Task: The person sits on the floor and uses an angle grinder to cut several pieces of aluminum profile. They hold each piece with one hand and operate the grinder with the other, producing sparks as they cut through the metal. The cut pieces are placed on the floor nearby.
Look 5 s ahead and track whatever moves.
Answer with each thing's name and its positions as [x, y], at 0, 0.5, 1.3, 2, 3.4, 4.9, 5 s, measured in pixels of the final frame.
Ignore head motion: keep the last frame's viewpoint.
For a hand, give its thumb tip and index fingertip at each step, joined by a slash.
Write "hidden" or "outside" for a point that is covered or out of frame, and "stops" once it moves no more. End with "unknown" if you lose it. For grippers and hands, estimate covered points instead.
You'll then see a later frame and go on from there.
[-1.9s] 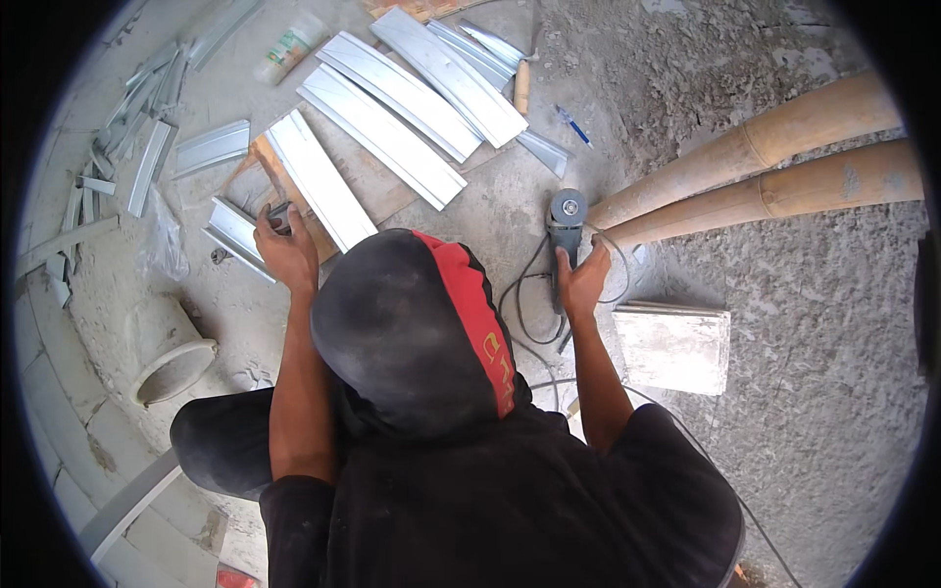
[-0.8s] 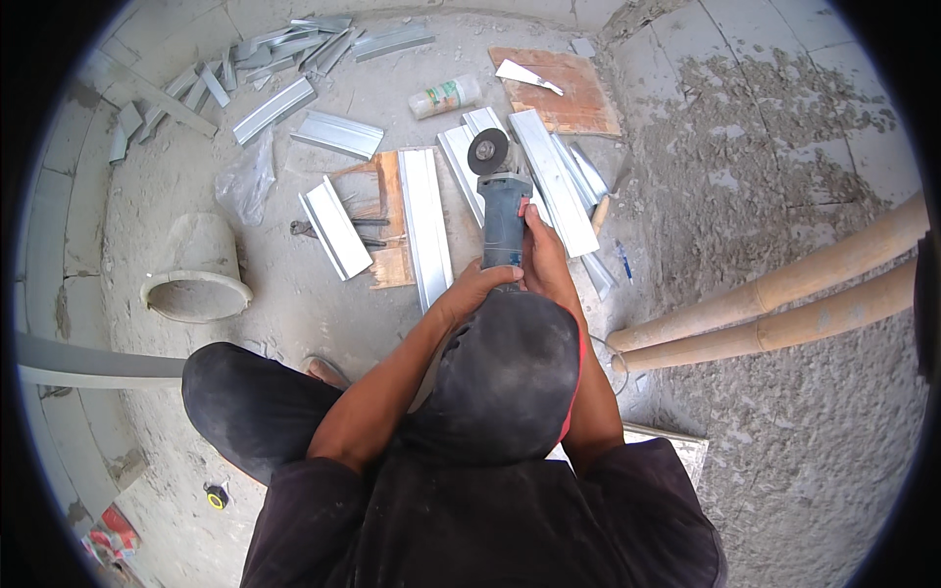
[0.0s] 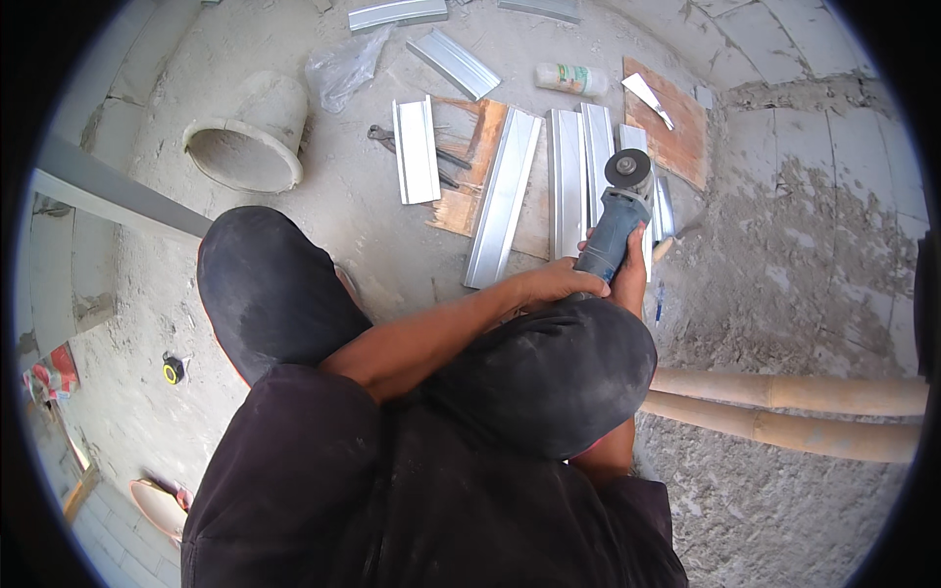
blue angle grinder: [617, 223] [637, 216] [623, 233] [621, 231] [575, 231] [573, 222] [572, 221]
left hand: [606, 289]/[605, 286] [583, 266]/[557, 229] [610, 311]/[614, 276] [606, 309]/[605, 276] [501, 216]/[485, 186] stops
right hand: [645, 228]/[607, 220] [617, 214]/[621, 217] [654, 226]/[621, 218] [649, 219]/[610, 219] [565, 245]/[578, 233] [562, 237]/[572, 227] [561, 237]/[572, 228]

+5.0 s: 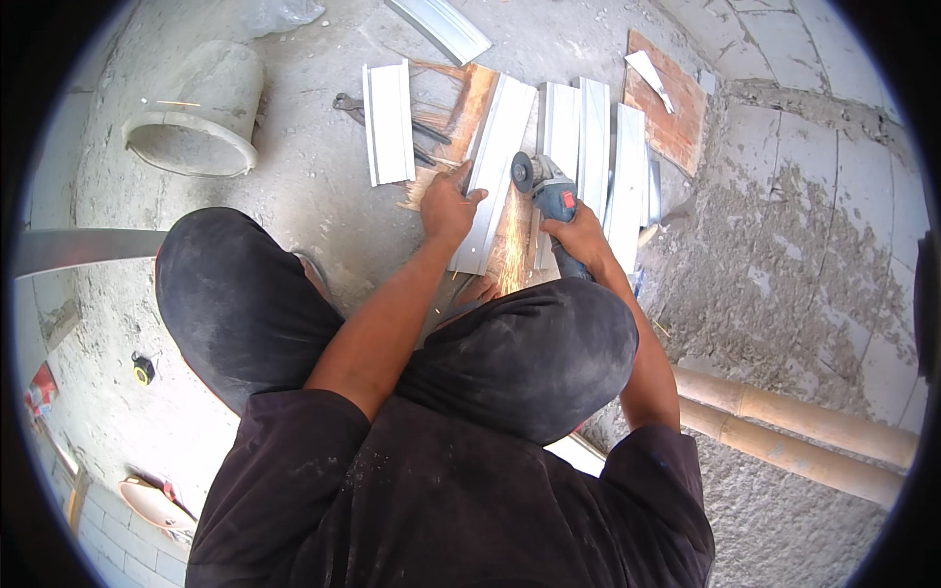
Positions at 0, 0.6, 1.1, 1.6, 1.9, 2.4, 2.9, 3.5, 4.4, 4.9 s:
blue angle grinder: [557, 206] [559, 195] [559, 200] [560, 202] [561, 200] [564, 188] [564, 178] [564, 179] [566, 165] [567, 160]
right hand: [545, 223]/[556, 212] [545, 214]/[554, 205] [546, 215]/[557, 207] [547, 220]/[559, 209] [548, 219]/[558, 208] [549, 204]/[560, 196] [547, 194]/[555, 188] [551, 196]/[562, 190] [551, 180]/[562, 174] [551, 174]/[564, 170]

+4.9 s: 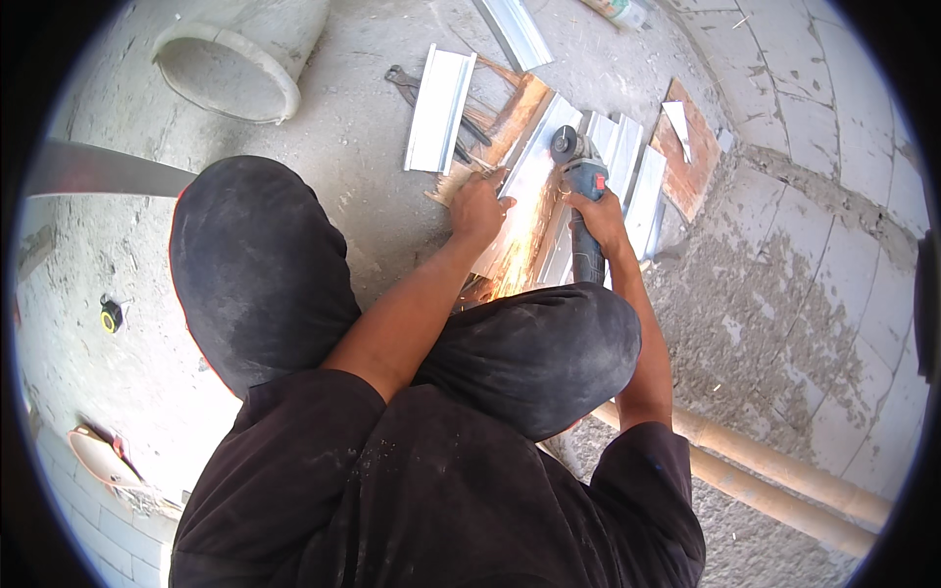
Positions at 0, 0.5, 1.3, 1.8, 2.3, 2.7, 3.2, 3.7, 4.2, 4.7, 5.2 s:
blue angle grinder: [585, 185] [605, 193] [588, 203] [586, 202] [588, 192] [588, 191] [588, 193] [592, 183] [592, 175] stops

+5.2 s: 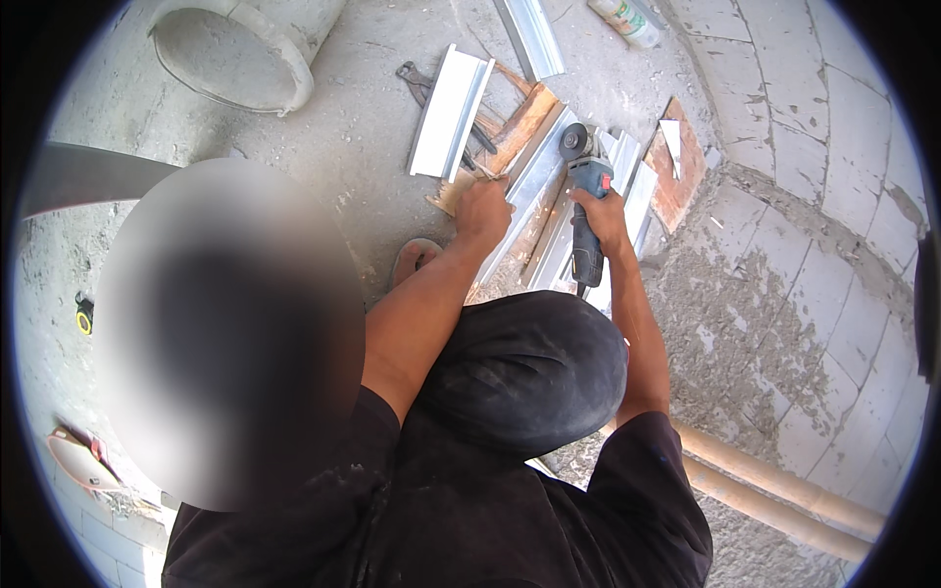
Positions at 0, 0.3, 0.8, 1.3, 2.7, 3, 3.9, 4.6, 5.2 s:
blue angle grinder: [590, 185] [589, 179] [594, 177] [597, 174] [620, 201] [618, 258] [584, 232] [581, 217] [581, 221]
silver metal channel profile: [531, 184] [528, 183] [532, 182] [535, 182] [538, 178] [534, 176] [515, 166] stops
left hand: [508, 208]/[507, 181] [509, 207]/[507, 181] [511, 207]/[505, 178] [509, 205]/[508, 182] [520, 231]/[507, 174] [514, 234]/[509, 170] [486, 204]/[473, 178] [495, 199]/[479, 181] [493, 199]/[476, 179]
right hand: [574, 193]/[582, 194] [575, 187]/[585, 188] [577, 184]/[584, 185] [579, 179]/[587, 181] [603, 202]/[605, 204] [601, 258]/[606, 252] [570, 251]/[587, 226] [571, 240]/[587, 214] [570, 243]/[590, 216]

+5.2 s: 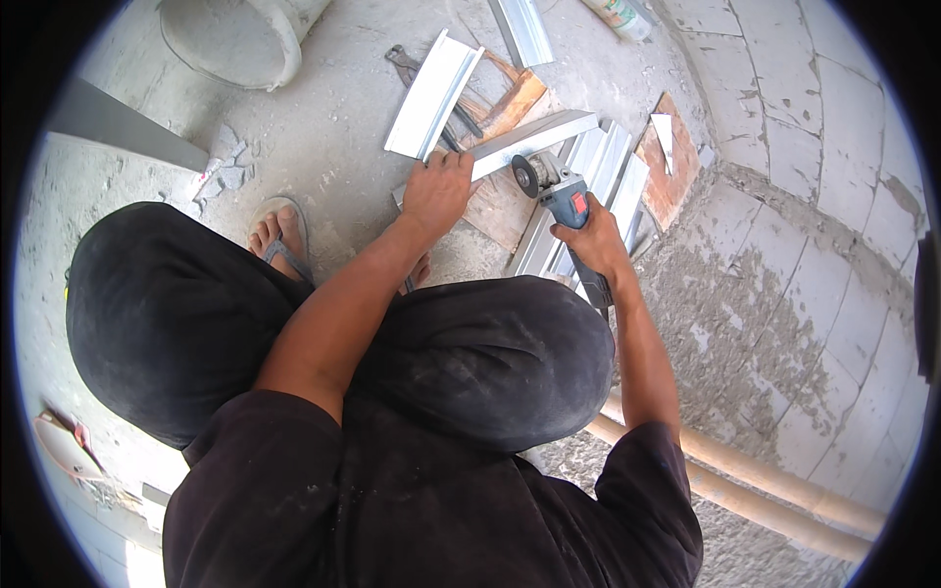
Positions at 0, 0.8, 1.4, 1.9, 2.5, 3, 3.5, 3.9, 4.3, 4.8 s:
blue angle grinder: [568, 207] [566, 197] [567, 198] [567, 194] [564, 191] [563, 202] [574, 211] [569, 211] [595, 244] [588, 280]
silver metal channel profile: [494, 154] [493, 155] [494, 154] [493, 156] [492, 157] [490, 159] [493, 168] [494, 170] [506, 161] [506, 105]
left hand: [478, 184]/[461, 164] [480, 182]/[462, 165] [481, 180]/[463, 163] [482, 179]/[464, 162] [480, 179]/[463, 164] [483, 177]/[465, 158] [483, 202]/[484, 158] [483, 205]/[485, 161] [500, 199]/[473, 148] [504, 158]/[470, 107]
right hand: [556, 229]/[577, 204] [553, 219]/[572, 196] [553, 219]/[574, 196] [551, 214]/[571, 193] [551, 213]/[571, 191] [549, 222]/[569, 204] [557, 230]/[576, 210] [553, 229]/[572, 211] [575, 251]/[585, 241] [572, 280]/[577, 278]

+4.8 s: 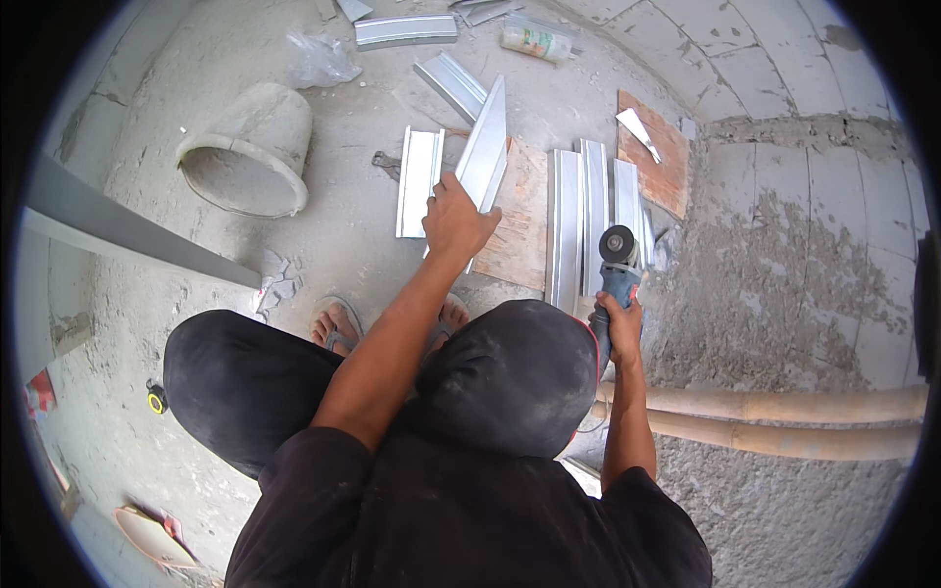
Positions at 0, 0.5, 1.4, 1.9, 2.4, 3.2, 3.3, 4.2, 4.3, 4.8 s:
blue angle grinder: [616, 291] [637, 334] [606, 293] [595, 293] stops
silver metal channel profile: [478, 169] [494, 202] stops
silver metal channel profile: [565, 228] [568, 233] [541, 247] [541, 255] [543, 254] [545, 253] [545, 253] [547, 253] [547, 253] hidden
left hand: [495, 213]/[452, 183] [569, 298]/[575, 266] [525, 300]/[526, 249] [524, 305]/[527, 251] stops
right hand: [601, 297]/[607, 294] [621, 336]/[625, 338] [593, 304]/[605, 290] [587, 309]/[599, 294] stops

